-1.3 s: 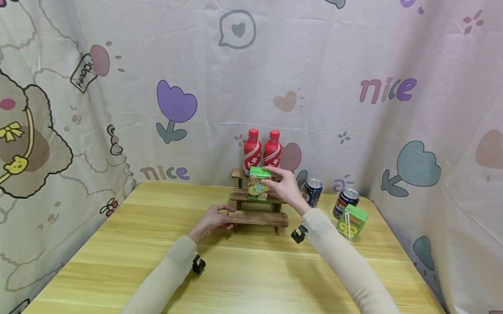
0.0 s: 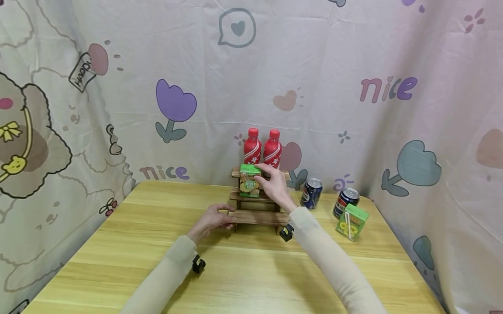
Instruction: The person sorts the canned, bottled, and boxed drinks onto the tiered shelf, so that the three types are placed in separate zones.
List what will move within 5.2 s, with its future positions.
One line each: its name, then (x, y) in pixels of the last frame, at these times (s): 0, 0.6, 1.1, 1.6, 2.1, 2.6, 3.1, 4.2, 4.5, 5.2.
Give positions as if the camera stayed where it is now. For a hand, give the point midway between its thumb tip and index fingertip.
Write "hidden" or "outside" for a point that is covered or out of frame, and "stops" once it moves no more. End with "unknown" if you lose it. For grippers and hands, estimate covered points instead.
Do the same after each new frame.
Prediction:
right hand: (246, 171) (247, 170) (247, 171) (251, 172) (261, 180) (278, 190) (298, 197) (338, 206) (350, 208) (355, 212)

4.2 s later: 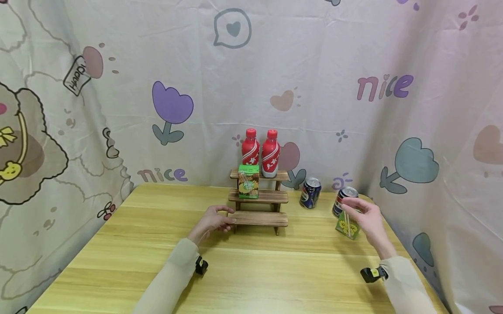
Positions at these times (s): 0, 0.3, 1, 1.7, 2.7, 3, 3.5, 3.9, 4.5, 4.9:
green juice box with straw: (348, 223) (348, 223) (351, 221) (350, 221) (350, 221) (346, 221) (338, 219) (330, 216) (319, 211) (313, 206)
right hand: (337, 205) (349, 207) (354, 211) (350, 215) (352, 216) (348, 216) (340, 213) (331, 211) (321, 207) (314, 200)

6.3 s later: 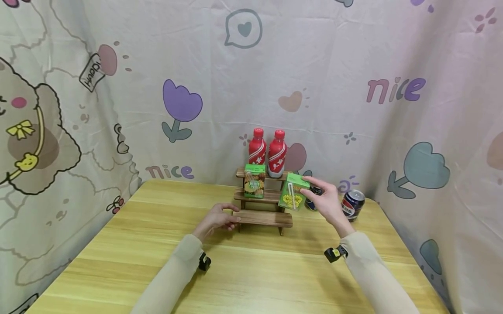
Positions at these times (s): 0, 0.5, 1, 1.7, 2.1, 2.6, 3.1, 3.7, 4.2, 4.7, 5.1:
green juice box with straw: (293, 192) (286, 188) (280, 184) (277, 182) stops
right hand: (296, 184) (287, 179) (279, 174) (276, 173) (275, 173) (275, 173) (276, 173) (285, 178) (296, 185) (311, 188) (313, 188)

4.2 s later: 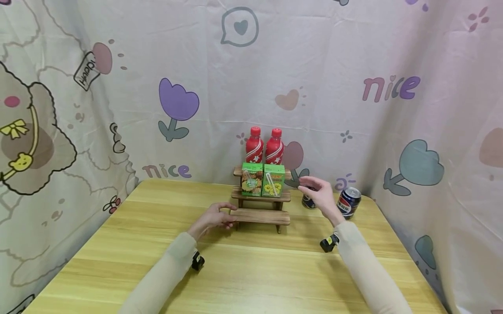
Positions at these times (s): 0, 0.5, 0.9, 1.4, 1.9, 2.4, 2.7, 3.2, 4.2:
right hand: (293, 183) (308, 186) (311, 186) (310, 185) (308, 186) (306, 187) (306, 189) stops

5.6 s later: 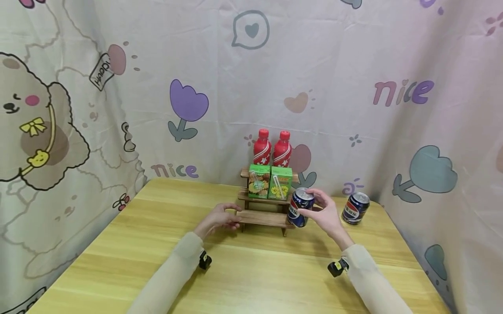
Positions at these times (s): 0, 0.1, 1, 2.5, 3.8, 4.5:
blue Pepsi can: (300, 208) (298, 208) (281, 208) (260, 206) stops
right hand: (296, 202) (294, 202) (275, 203) (252, 201) stops

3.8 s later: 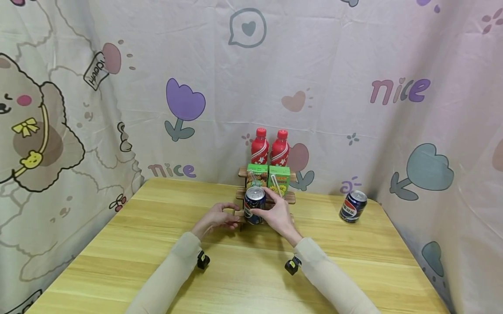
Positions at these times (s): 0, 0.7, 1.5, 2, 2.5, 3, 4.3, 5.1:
right hand: (248, 200) (248, 200) (259, 201) (274, 204) (293, 209) (315, 205) (354, 202) (353, 201)

